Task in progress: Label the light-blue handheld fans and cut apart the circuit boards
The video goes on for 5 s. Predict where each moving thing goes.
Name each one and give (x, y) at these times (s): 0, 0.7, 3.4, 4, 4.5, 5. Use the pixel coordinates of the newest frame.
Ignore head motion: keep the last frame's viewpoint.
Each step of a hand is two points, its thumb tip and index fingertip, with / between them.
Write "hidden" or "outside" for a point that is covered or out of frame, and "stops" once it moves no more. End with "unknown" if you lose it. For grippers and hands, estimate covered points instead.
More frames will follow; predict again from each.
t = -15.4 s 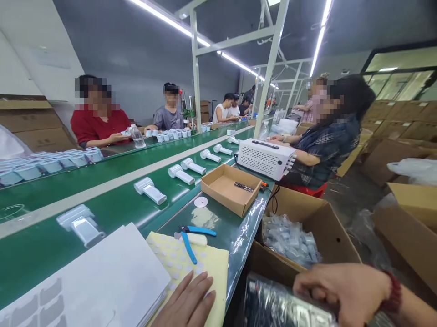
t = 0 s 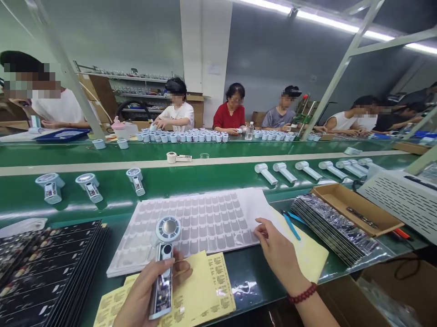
light-blue handheld fan: (165, 263) (193, 250) hidden (159, 276) (179, 248) (188, 231)
left hand: (175, 260)/(178, 251) (206, 247)/(203, 237) unknown
right hand: (260, 228)/(254, 222) (259, 226)/(258, 216) (246, 233)/(245, 237) (204, 289)/(207, 297) (184, 273)/(188, 278) (190, 256)/(189, 261)

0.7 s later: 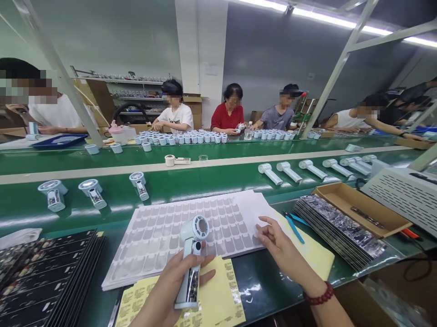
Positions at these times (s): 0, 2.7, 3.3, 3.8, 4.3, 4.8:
light-blue handheld fan: (191, 262) hidden (154, 293) (176, 261) (185, 242) (205, 182)
right hand: (262, 231)/(260, 220) (248, 239)/(246, 243) (204, 303)/(207, 312) (182, 288)/(186, 294) (189, 267)/(187, 274) (244, 200)/(238, 188)

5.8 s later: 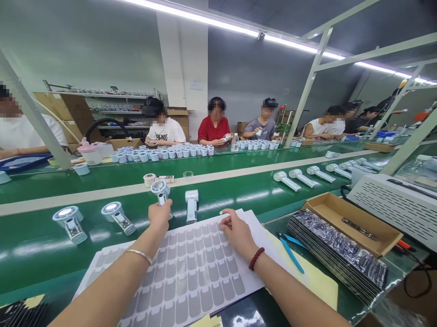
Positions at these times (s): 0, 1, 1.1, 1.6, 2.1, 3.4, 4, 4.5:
light-blue handheld fan: (161, 193) hidden hidden hidden outside outside (188, 203) (203, 202)
light-blue handheld fan: (118, 217) (118, 217) (118, 217) (118, 217) (118, 217) (118, 217) (118, 217) (161, 203)
left hand: (171, 191)/(168, 193) outside outside outside outside (135, 308)/(152, 294) (194, 198)/(194, 200) (182, 194)/(175, 193)
right hand: (224, 227)/(219, 214) outside outside outside outside outside (231, 246)/(226, 227) (228, 237)/(220, 227)

